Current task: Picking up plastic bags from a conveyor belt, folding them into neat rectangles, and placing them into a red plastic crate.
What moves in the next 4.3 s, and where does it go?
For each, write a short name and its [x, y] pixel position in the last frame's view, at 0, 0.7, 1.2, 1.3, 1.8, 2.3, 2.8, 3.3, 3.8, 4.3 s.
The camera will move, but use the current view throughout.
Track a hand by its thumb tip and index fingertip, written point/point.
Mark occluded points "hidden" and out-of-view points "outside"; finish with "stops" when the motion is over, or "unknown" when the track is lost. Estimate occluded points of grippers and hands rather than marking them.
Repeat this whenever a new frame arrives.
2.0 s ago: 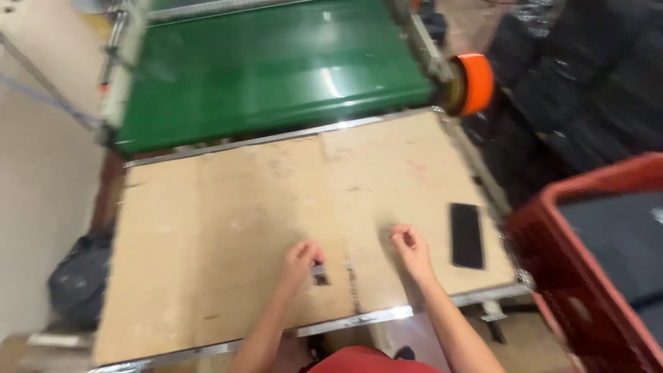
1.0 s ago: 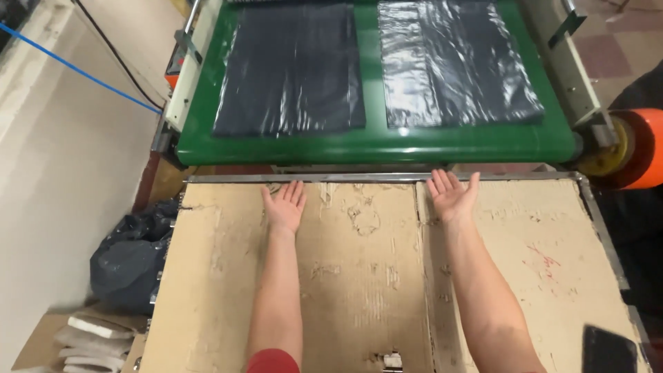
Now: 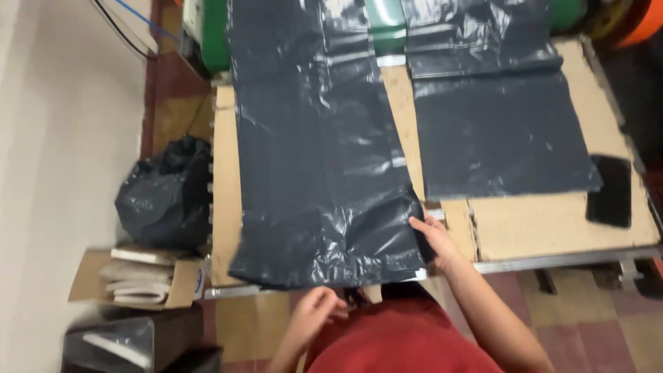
dark gray plastic bag bundle: [316, 109] [318, 134] [321, 137] [321, 138] [322, 138] [322, 137] [325, 128] [330, 136] [334, 133] [332, 150]
left hand: [335, 295]/[336, 302] [388, 262]/[372, 237] [375, 261]/[371, 250] [398, 285]/[381, 258] [351, 225]/[350, 222] [420, 307]/[420, 300] [298, 220]/[294, 217] [288, 223]/[288, 219] [285, 226]/[282, 219] [306, 291]/[295, 282]
right hand: [409, 219]/[409, 216] [392, 231]/[392, 230] [400, 235]/[401, 231] [401, 235]/[402, 231] [409, 246]/[423, 214] [395, 230]/[401, 238] [438, 223]/[441, 227] [430, 233]/[446, 230] [443, 214]/[445, 219] [443, 263]/[449, 251]

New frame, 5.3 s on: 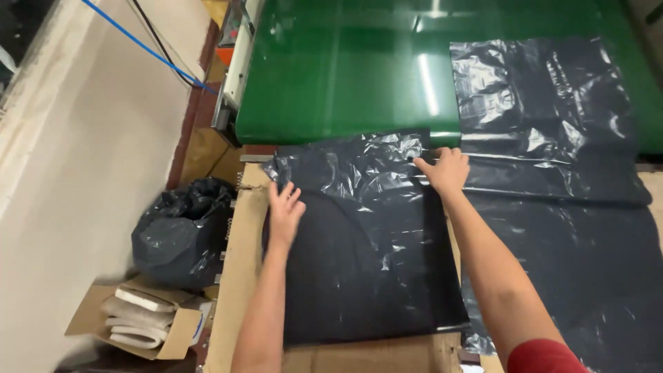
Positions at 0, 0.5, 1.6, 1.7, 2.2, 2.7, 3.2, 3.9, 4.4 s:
dark gray plastic bag bundle: [360, 240] [361, 237] [365, 278] [365, 278] [356, 332] [371, 296] [306, 321] stops
dark gray plastic bag bundle: [554, 192] [554, 192] [554, 192] [554, 192] [554, 192] [554, 192] [553, 191] [541, 213] [539, 358]
left hand: [305, 207]/[272, 184] [366, 221]/[359, 201] [343, 280]/[324, 248] [323, 302]/[301, 266] outside [323, 296]/[313, 297] [353, 314]/[347, 284] [538, 361]/outside outside
right hand: [414, 160]/[438, 154] [404, 166]/[412, 162] [388, 263]/[407, 227] [418, 254]/[443, 225] outside [413, 327]/[403, 325] [482, 340]/[510, 323] outside outside

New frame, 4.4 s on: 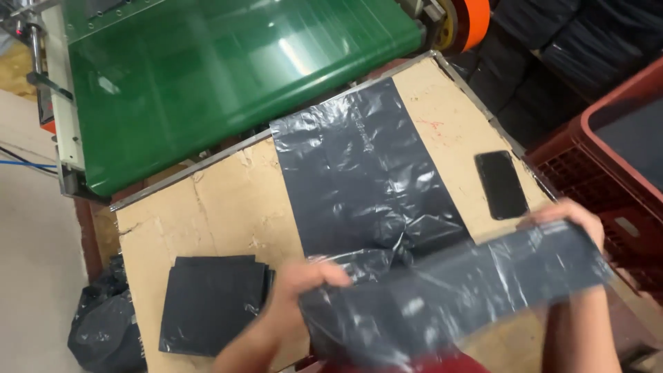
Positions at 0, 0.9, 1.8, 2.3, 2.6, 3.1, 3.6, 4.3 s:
dark gray plastic bag bundle: [385, 228] [352, 172] [362, 190] [360, 190] [378, 223] [377, 221] [373, 221] [392, 228]
left hand: [349, 294]/[345, 294] [310, 258]/[307, 264] [363, 205]/[351, 183] [347, 174]/[345, 166] [259, 175]/[279, 181] [305, 211]/[287, 200] [356, 264]/[333, 228] [325, 202]/[354, 221]
right hand: [549, 232]/[534, 222] [447, 208]/[449, 198] [402, 132]/[418, 115] [377, 107]/[384, 103] [432, 199]/[430, 192] [468, 220]/[452, 214] [410, 196]/[423, 168] [419, 247]/[415, 254]

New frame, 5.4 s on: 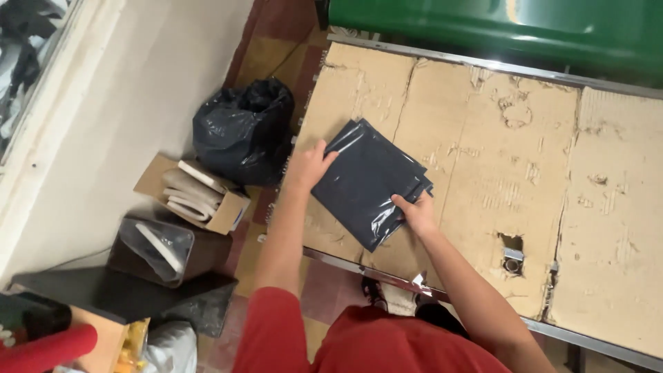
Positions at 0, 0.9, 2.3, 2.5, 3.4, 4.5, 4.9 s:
dark gray plastic bag bundle: [373, 190] [529, 256] outside outside hidden hidden hidden
dark gray plastic bag bundle: [369, 183] [549, 251] outside outside hidden hidden hidden
dark gray plastic bag bundle: hidden hidden hidden hidden outside [435, 229] [409, 164]
left hand: [337, 155]/[321, 152] [526, 248]/[556, 241] outside outside [441, 40]/[441, 56] [346, 303]/[336, 297] [383, 97]/[384, 75]
right hand: [391, 195]/[400, 190] [573, 284]/[573, 257] outside outside outside/[606, 92] [503, 271]/[515, 288] [483, 193]/[488, 191]

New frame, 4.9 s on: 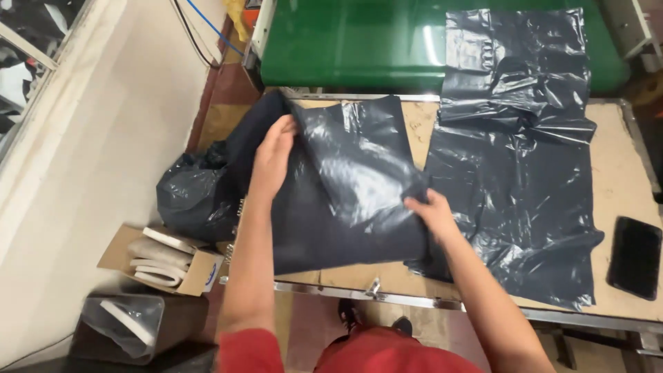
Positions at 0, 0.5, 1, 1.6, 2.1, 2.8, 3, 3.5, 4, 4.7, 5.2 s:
dark gray plastic bag bundle: [337, 186] [336, 172] [336, 171] [341, 178] [341, 198] [344, 208] [340, 211] [346, 228] [328, 211] [321, 206] [321, 206]
dark gray plastic bag bundle: [513, 150] [513, 150] [513, 150] [513, 150] [513, 150] [513, 150] [513, 150] [513, 150] [513, 150] [514, 159] [500, 180]
left hand: [287, 134]/[290, 118] [278, 239]/[271, 244] [326, 193]/[310, 178] [356, 146]/[354, 139] [276, 168]/[266, 160] [326, 217]/[311, 190] [302, 271]/[296, 242] [314, 198]/[323, 225] [284, 196]/[280, 196] [456, 223]/[461, 214] [517, 245]/[514, 237]
right hand: [405, 200]/[410, 198] [418, 217]/[423, 218] [418, 192]/[430, 186] [382, 116]/[383, 100] [416, 219]/[399, 208] [347, 205]/[357, 176] [366, 217]/[376, 190] [364, 267]/[364, 277] [415, 251]/[413, 245] [447, 257]/[452, 256] [499, 278]/[495, 268]

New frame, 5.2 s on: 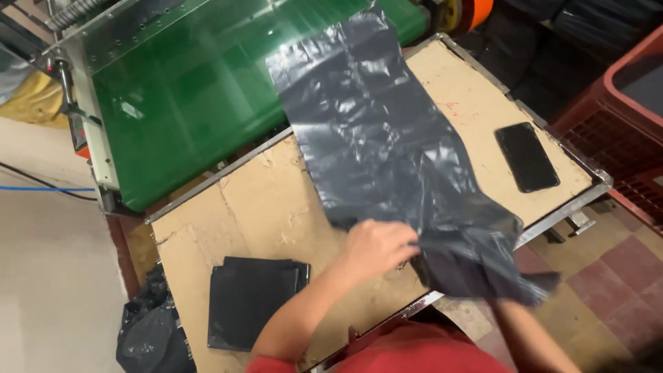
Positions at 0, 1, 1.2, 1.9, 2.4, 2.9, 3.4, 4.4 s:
dark gray plastic bag bundle: [394, 161] [370, 205] [370, 205] [382, 235] [388, 236] [400, 226] [411, 229] [444, 217]
left hand: [418, 248]/[412, 242] [305, 196]/[298, 197] [308, 195]/[297, 199] [320, 184]/[343, 181] [308, 221]/[298, 218] [367, 234]/[343, 210] [403, 300]/[391, 295] [392, 205]/[382, 203]
right hand: [447, 244]/[440, 235] [417, 157]/[425, 148] [410, 127]/[427, 117] [409, 160]/[403, 152] [483, 226]/[464, 229] [386, 205]/[385, 180] [401, 297]/[388, 271] [463, 235]/[466, 244]

